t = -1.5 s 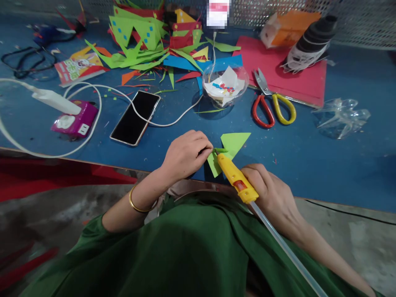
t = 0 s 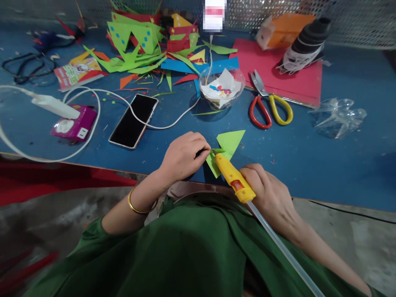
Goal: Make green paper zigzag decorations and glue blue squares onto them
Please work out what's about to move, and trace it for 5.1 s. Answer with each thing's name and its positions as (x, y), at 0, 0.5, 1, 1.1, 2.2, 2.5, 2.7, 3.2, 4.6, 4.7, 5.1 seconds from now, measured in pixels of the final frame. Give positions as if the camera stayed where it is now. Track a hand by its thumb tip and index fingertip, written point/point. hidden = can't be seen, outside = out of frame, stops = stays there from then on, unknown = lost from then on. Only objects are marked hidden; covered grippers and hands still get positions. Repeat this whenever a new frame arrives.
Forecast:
yellow hot glue gun: (236, 179) (236, 179) (237, 179) (236, 179) (238, 178) (252, 176) (295, 159) (357, 87) (355, 84) (355, 84) (351, 101)
folded green paper zigzag: (224, 150) (224, 150) (224, 149) (224, 149) (224, 149) (223, 150) (225, 145) (244, 118) (235, 128) stops
left hand: (208, 149)/(208, 154) (207, 150)/(208, 154) (208, 149)/(208, 154) (207, 149)/(208, 154) (208, 149)/(209, 154) (209, 149)/(208, 154) (212, 144)/(210, 147) (222, 117)/(224, 122) (219, 128)/(218, 133) (219, 128)/(220, 133) (220, 131)/(221, 132)
right hand: (244, 179)/(239, 182) (243, 180)/(240, 182) (243, 179)/(241, 181) (243, 180)/(241, 181) (242, 180)/(242, 181) (247, 181)/(250, 176) (278, 165)/(278, 165) (319, 104)/(308, 120) unknown

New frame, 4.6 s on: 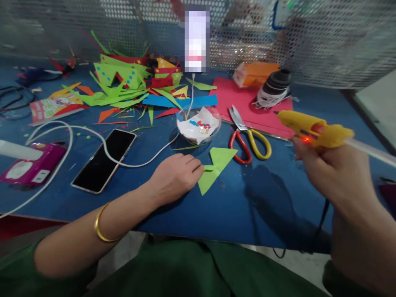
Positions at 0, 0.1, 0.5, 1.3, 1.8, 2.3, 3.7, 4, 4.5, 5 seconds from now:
yellow hot glue gun: (324, 130) (324, 129) (325, 140) (325, 150) stops
folded green paper zigzag: (215, 168) (213, 169) (216, 170) (212, 172) (209, 178) (211, 169) (211, 174) (207, 174) (209, 163) (210, 160)
clear plastic bowl of paper squares: (199, 125) (199, 125) (199, 125) (199, 125) (180, 120) (184, 119) stops
left hand: (198, 169)/(199, 172) (198, 171)/(201, 172) (198, 176)/(201, 172) (200, 185)/(201, 174) (202, 187)/(198, 176) (195, 178)/(199, 174) (205, 166)/(201, 167) (208, 169)/(205, 162) (209, 158)/(204, 161) (208, 153)/(201, 159)

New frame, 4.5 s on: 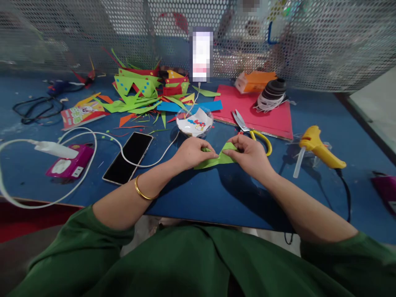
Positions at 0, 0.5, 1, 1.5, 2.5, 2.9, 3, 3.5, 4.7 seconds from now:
folded green paper zigzag: (218, 158) (219, 156) (217, 170) (218, 177) stops
left hand: (218, 155)/(213, 158) (217, 150)/(211, 156) (212, 161)/(211, 163) (213, 187)/(215, 171) (215, 181)/(218, 176) (216, 184)/(216, 182) (216, 184)/(216, 182) (217, 180)/(215, 183) (217, 179)/(212, 181)
right hand: (223, 151)/(227, 147) (226, 148)/(227, 144) (225, 163)/(222, 156) (229, 185)/(226, 167) (235, 184)/(226, 182) (227, 185)/(223, 184) (227, 184)/(222, 184) (225, 181)/(224, 183) (225, 179)/(229, 181)

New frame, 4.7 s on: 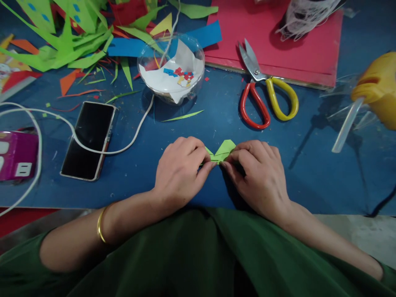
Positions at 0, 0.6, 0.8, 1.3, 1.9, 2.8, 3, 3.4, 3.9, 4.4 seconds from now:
folded green paper zigzag: (218, 155) (220, 155) (221, 155) (222, 156) (225, 160) (225, 161) (227, 160) (223, 163) (215, 162) (212, 162)
left hand: (213, 161)/(206, 164) (212, 160)/(206, 164) (213, 160)/(207, 166) (212, 160)/(206, 165) (212, 160)/(206, 165) (211, 159)/(206, 166) (211, 160)/(205, 166) (207, 162)/(205, 166) (194, 160)/(192, 167) (183, 158)/(183, 166)
right hand: (224, 160)/(230, 162) (234, 158)/(241, 162) (235, 157)/(241, 161) (239, 155)/(250, 160) (241, 183)/(235, 170) (235, 199)/(240, 166) (250, 198)/(264, 165) (221, 186)/(214, 169) (218, 184)/(209, 167) (217, 188)/(205, 169)

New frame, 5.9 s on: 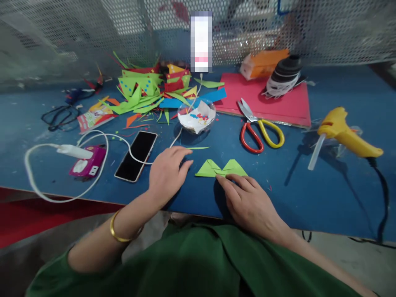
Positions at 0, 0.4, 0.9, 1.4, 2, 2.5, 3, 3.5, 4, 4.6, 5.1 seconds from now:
thin green paper sliver: (198, 148) (197, 148) (176, 90) hidden hidden hidden hidden hidden hidden hidden hidden
left hand: (190, 160)/(192, 156) (193, 148)/(191, 152) (174, 93)/(173, 96) (202, 142)/(202, 142) (222, 201)/(215, 178) (207, 181)/(207, 177) (213, 177)/(213, 175) (216, 176)/(214, 177) (216, 173)/(214, 175) (212, 169)/(208, 176) (216, 172)/(216, 173)
right hand: (230, 192)/(217, 178) (233, 191)/(215, 179) (234, 191)/(215, 178) (231, 190)/(217, 178) (242, 193)/(231, 180) (252, 185)/(244, 179) (236, 177)/(236, 180) (231, 175)/(227, 178) (228, 172)/(228, 174) (230, 172)/(232, 175) (230, 172)/(233, 174)

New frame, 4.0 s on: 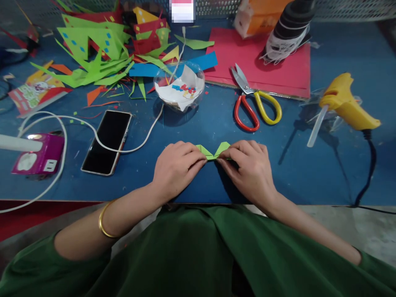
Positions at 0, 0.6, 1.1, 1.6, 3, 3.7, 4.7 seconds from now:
left hand: (206, 158)/(204, 160) (201, 154)/(197, 162) (206, 157)/(206, 158) (219, 181)/(216, 163) (219, 181)/(221, 162) (195, 163)/(200, 158) (185, 157)/(185, 164)
right hand: (219, 156)/(220, 158) (222, 155)/(223, 158) (221, 155)/(225, 158) (229, 154)/(230, 157) (224, 185)/(222, 162) (215, 187)/(212, 162) (207, 187)/(203, 162)

